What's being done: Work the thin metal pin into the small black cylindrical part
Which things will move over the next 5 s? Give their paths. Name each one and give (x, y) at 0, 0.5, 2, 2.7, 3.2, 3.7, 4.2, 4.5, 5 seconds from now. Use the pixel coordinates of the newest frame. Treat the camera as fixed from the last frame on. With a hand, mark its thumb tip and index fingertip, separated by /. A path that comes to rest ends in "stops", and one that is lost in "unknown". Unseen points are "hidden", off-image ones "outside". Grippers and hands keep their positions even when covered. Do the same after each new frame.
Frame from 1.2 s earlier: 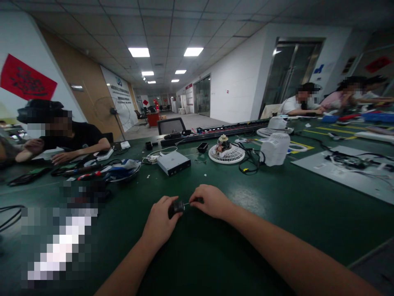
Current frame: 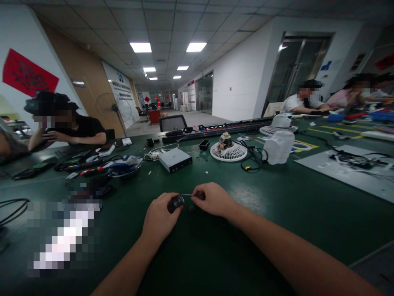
small round metal cap: (191, 208) hidden hidden hidden hidden hidden hidden (185, 196) (191, 199)
right hand: (193, 200)/(193, 200) (191, 202)/(185, 197) (188, 206)/(187, 205) (196, 194)/(191, 192) (195, 204)/(193, 204) (194, 204)/(193, 206) (194, 203)/(193, 205) (192, 198)/(191, 197) (192, 197)/(192, 200)

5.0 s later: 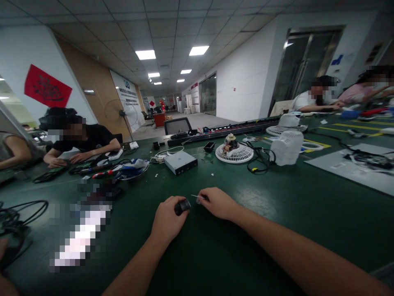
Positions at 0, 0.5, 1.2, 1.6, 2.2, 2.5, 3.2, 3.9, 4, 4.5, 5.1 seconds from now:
small black cylindrical part: (182, 206) (186, 209) (188, 212) (187, 210) (184, 207) (184, 207) (182, 205) (185, 208) (185, 208) (187, 211) (184, 205)
small round metal cap: (198, 201) hidden hidden hidden hidden hidden (200, 214) hidden hidden hidden hidden
left hand: (186, 210)/(187, 201) (190, 214)/(192, 205) (194, 218)/(196, 206) (191, 214)/(194, 204) (189, 212)/(190, 203) (187, 211)/(190, 201) (185, 209)/(186, 200) (191, 213)/(192, 202) (192, 213)/(192, 202) (193, 217)/(195, 205) (188, 210)/(189, 200)
right hand: (199, 199)/(199, 202) (197, 209)/(194, 206) (197, 210)/(197, 207) (197, 208)/(194, 204) (201, 204)/(195, 202) (200, 207)/(195, 205) (198, 210)/(204, 208) (197, 201)/(192, 201) (197, 202)/(193, 201) (196, 210)/(194, 205) (195, 202)/(194, 197)

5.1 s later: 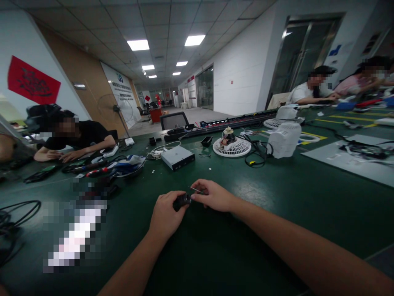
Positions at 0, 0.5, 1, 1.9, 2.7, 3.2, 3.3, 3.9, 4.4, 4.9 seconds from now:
right hand: (192, 197)/(192, 192) (198, 200)/(199, 199) (197, 202)/(197, 202) (194, 201)/(191, 198) (197, 196)/(193, 196) (197, 196)/(194, 196) (198, 199)/(194, 200) (198, 197)/(195, 198) (198, 200)/(194, 201) (199, 198)/(198, 199)

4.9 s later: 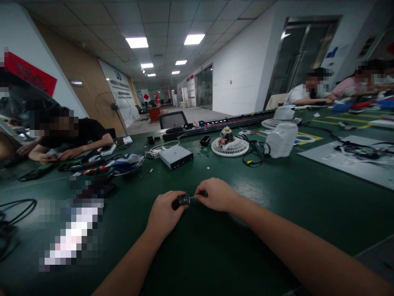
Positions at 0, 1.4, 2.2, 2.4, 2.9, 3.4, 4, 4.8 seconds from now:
thin metal pin tool with dark handle: (199, 195) (202, 188) (198, 189) (198, 189) (200, 182) (202, 184) (198, 185) (196, 192)
right hand: (197, 196)/(196, 197) (198, 196)/(203, 195) (196, 201)/(192, 196) (196, 198)/(192, 194) (197, 199)/(192, 191) (193, 199)/(192, 193) (192, 199)/(190, 198) (195, 194)/(190, 194)

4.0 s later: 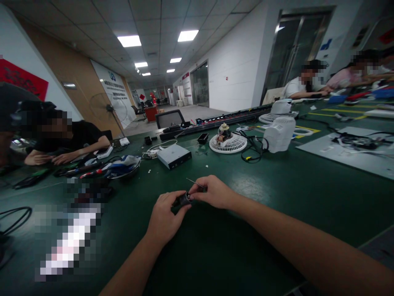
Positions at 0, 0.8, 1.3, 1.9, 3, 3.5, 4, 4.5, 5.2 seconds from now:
thin metal pin tool with dark handle: (197, 185) (196, 192) (196, 193) (193, 187) (195, 192) (193, 193) (197, 190) (198, 191) (199, 194)
left hand: (188, 206)/(187, 194) (179, 202)/(180, 191) (179, 200)/(179, 191) (179, 203)/(179, 194) (189, 210)/(190, 198) (187, 207)/(187, 195) (183, 204)/(182, 194) stops
right hand: (191, 199)/(189, 198) (194, 194)/(189, 194) (195, 196)/(194, 196) (191, 196)/(189, 192) (190, 205)/(192, 200) (189, 200)/(188, 198) (196, 193)/(193, 192) (199, 195)/(197, 196) (198, 198)/(196, 198)

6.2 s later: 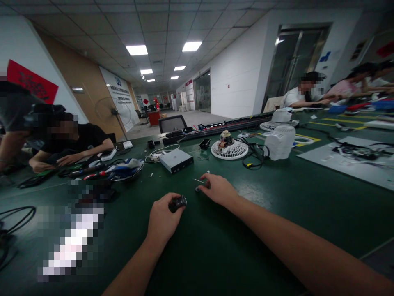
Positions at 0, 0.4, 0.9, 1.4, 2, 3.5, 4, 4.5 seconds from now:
small black cylindrical part: (177, 203) (179, 205) (182, 204) (182, 206) (185, 210) (181, 207) stops
thin metal pin tool with dark handle: (203, 183) (198, 188) (199, 185) (198, 190) (197, 195) (202, 198) stops
small round metal cap: (198, 190) hidden hidden hidden hidden hidden (192, 205) (198, 211)
left hand: (183, 206)/(183, 198) (184, 208)/(184, 199) (188, 209)/(186, 198) (189, 210)/(189, 200) (190, 215)/(192, 204) (186, 210)/(187, 203) stops
right hand: (200, 188)/(200, 182) (199, 190)/(196, 191) (191, 198)/(192, 193) (193, 201)/(193, 199) (193, 208)/(193, 204) (201, 202)/(196, 203) (201, 205)/(197, 206) (200, 204)/(196, 206)

